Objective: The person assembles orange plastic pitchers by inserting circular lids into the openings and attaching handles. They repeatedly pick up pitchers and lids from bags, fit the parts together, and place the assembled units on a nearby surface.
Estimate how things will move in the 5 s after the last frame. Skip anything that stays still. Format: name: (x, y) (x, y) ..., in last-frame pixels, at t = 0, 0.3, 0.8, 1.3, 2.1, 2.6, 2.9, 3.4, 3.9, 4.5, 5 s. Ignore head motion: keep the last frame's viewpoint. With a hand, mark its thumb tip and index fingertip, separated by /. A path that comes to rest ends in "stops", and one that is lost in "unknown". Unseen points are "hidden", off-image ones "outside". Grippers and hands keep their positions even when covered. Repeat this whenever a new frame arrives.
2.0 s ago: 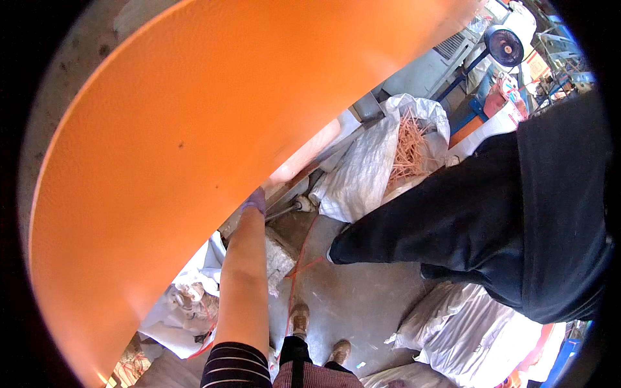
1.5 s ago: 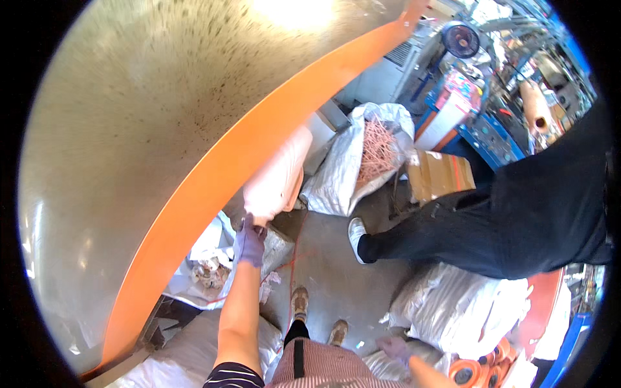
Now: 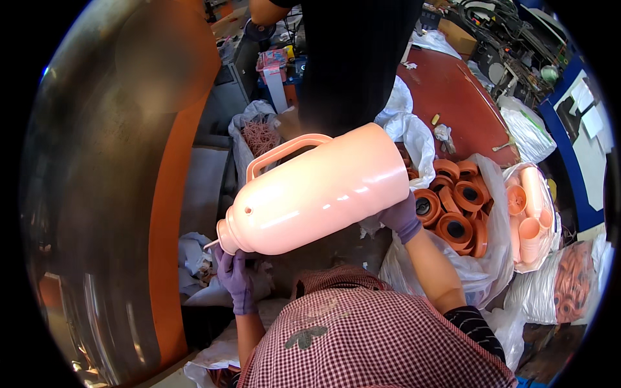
peach plastic pitcher: (315, 191) (331, 224) (326, 228) (325, 223) (357, 217) (397, 181) (388, 168) (373, 180) (360, 204) (352, 204) hidden
yellow-handled knife: (436, 119) (436, 119) (436, 119) (436, 119) (436, 119) (436, 119) (435, 122) (446, 103) (420, 160) (430, 174) (414, 185)
thin peach plastic sprue: (211, 243) (227, 233) (218, 232) (209, 235) hidden hidden hidden hidden hidden hidden hidden
left hand: (241, 249)/(236, 238) (256, 242)/(257, 231) (248, 241)/(247, 229) (222, 254)/(232, 226) (269, 219)/(292, 211) (363, 201)/(345, 181) (363, 200)/(346, 174) (341, 185)/(327, 180) (301, 185)/(312, 187) (293, 191)/(303, 190) unknown
right hand: (376, 198)/(371, 179) (390, 205)/(384, 189) (383, 209)/(376, 194) (381, 193)/(372, 179) (405, 178)/(392, 170) (448, 148)/(445, 149) (430, 121)/(436, 119) (446, 110)/(446, 110) (421, 165)/(414, 175) (428, 177)/(421, 184) (413, 197)/(410, 200)

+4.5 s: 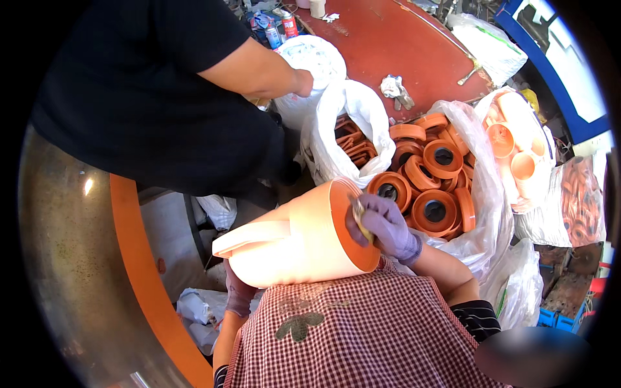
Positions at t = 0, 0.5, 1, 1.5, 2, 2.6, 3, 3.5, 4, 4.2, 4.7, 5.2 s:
peach plastic pitcher: (299, 238) hidden hidden hidden (311, 117) (295, 101) (254, 108) (209, 123) (206, 122) (203, 117) (197, 116) (195, 121)
yellow-handled knife: (361, 216) (344, 235) (390, 187) (443, 146) (419, 121) (408, 95) stops
small red and white sticker: hidden hidden hidden hidden hidden hidden (276, 53) (276, 53) (257, 57) (246, 59) (213, 71) (213, 77)
thin peach plastic sprue: hidden hidden hidden hidden hidden hidden hidden (160, 158) (158, 161) (155, 161) (150, 168) (147, 180)
right hand: (361, 218)/(355, 226) (348, 249)/(347, 248) (385, 208)/(374, 191) (427, 158)/(430, 146) (417, 128)/(416, 128) (409, 107)/(411, 108) (362, 84)/(363, 83) (293, 56)/(294, 54) (287, 57)/(288, 58) (251, 56)/(252, 56) (217, 66)/(220, 68) (216, 71)/(219, 73)

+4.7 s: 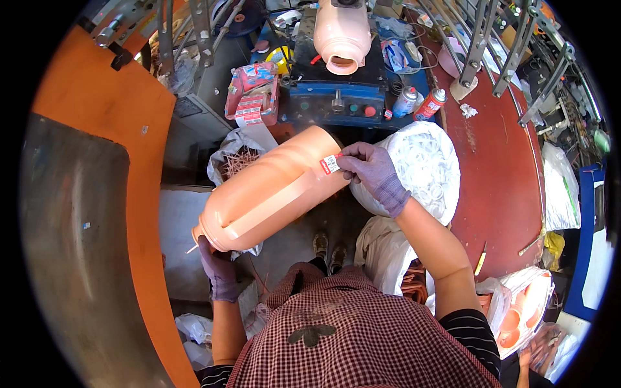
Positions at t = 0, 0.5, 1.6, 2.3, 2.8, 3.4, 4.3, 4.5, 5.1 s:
peach plastic pitcher: (272, 190) (268, 200) (397, 213) (415, 235) (410, 244) (384, 241) (228, 172) (239, 205) (241, 253)
small red and white sticker: (330, 164) (326, 175) hidden (457, 262) (449, 273) (434, 275) hidden hidden hidden
taped cardboard box: hidden hidden (304, 175) (301, 216) (293, 283) (280, 285) hidden hidden hidden
thin peach plastic sprue: (191, 249) (186, 268) (334, 167) (364, 179) (351, 198) (300, 205) (190, 155) (241, 196) (241, 252)
left hand: (197, 236)/(208, 221) (195, 257)/(207, 240) (308, 204)/(318, 206) (288, 233)/(293, 229) (273, 297)/(279, 295) (290, 261)/(289, 254) (212, 176)/(195, 148) (240, 224)/(247, 166) (241, 277)/(248, 219)
right hand: (340, 159)/(340, 159) (336, 170)/(335, 168) (442, 244)/(439, 236) (457, 272)/(450, 261) (441, 277)/(447, 265) (433, 276)/(430, 269) (294, 178)/(282, 167) (259, 222)/(242, 214) (245, 271)/(242, 263)

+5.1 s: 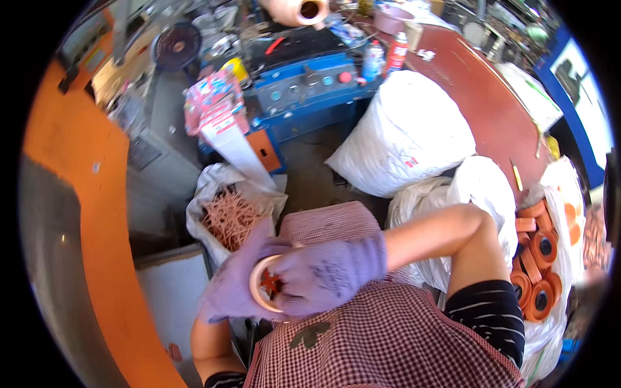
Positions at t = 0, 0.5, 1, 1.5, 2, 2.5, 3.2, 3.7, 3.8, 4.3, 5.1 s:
peach plastic pitcher: (272, 281) (210, 194) (318, 158) (301, 167) (269, 180) (266, 206) (261, 205) (251, 207) (252, 205) (255, 191) (255, 179)
left hand: (287, 323)/(263, 218) (197, 208)/(142, 178) (331, 175)/(292, 131) (320, 182)/(272, 135) (300, 194)/(266, 158) (325, 186)/(283, 149) (323, 196)/(278, 152) (299, 187)/(253, 156) (304, 185)/(259, 154) (300, 179)/(247, 146) (276, 190)/(243, 151)
right hand: (290, 309)/(280, 299) (396, 114)/(389, 109) (423, 96)/(420, 92) (326, 155)/(319, 145) (284, 196)/(272, 190) (314, 188)/(312, 185) (315, 185)/(300, 192) (301, 162)/(286, 155) (313, 165)/(299, 153) (365, 176)/(349, 160) (354, 165)/(341, 152)

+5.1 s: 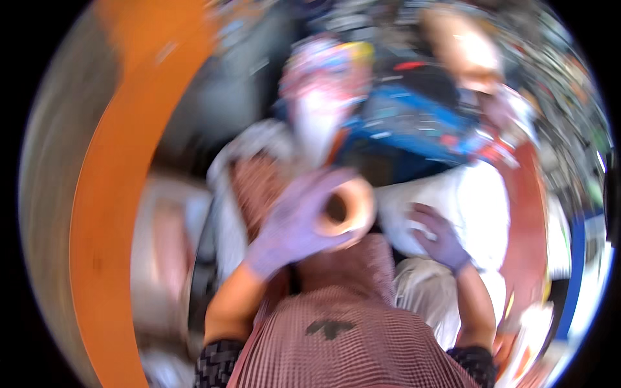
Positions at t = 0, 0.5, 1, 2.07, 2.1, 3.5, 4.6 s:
peach plastic pitcher: (342, 210) (328, 205) (339, 146) (436, 43) (437, 43) (438, 42) (441, 51)
peach plastic pitcher: (464, 48) (491, 53) (577, 167) (490, 280) (491, 281) (486, 269) (472, 276)
left hand: (353, 229)/(348, 176) (338, 211)/(322, 155) (380, 157)/(334, 60) (445, 81)/(469, 78) (444, 80)/(469, 79) (442, 77)/(471, 84) (448, 266)/(468, 227)
right hand: (415, 235)/(411, 218) (459, 87)/(460, 66) (498, 217)/(509, 200) (458, 266)/(476, 245) (459, 267)/(476, 245) (455, 256)/(473, 237) (466, 257)/(469, 240)

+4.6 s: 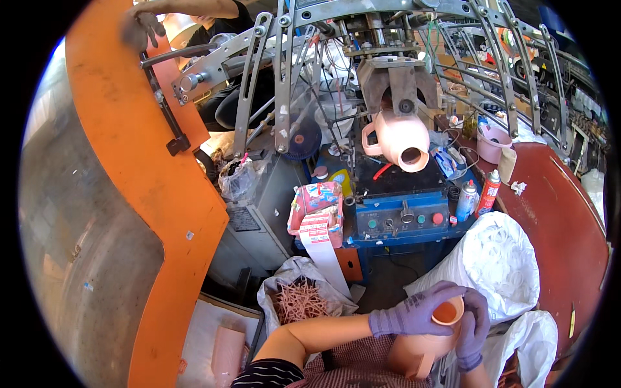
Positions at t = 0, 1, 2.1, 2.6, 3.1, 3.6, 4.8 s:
peach plastic pitcher: (427, 338) (392, 344) (387, 341) (380, 336) (393, 339) (412, 342) (421, 332)
peach plastic pitcher: (228, 355) (228, 355) (217, 346) (216, 351) (255, 320) (266, 286) (272, 352)
left hand: (446, 333)/(462, 287) (361, 321)/(354, 300) (230, 367)/(209, 357) (208, 361)/(202, 363) (231, 338)/(232, 339) (244, 325)/(236, 315) (246, 311)/(252, 302)
right hand: (464, 317)/(467, 299) (420, 313)/(417, 292) (416, 308)/(416, 287) (407, 301)/(405, 283) (429, 309)/(420, 292) (456, 311)/(449, 293) (445, 316)/(442, 300)

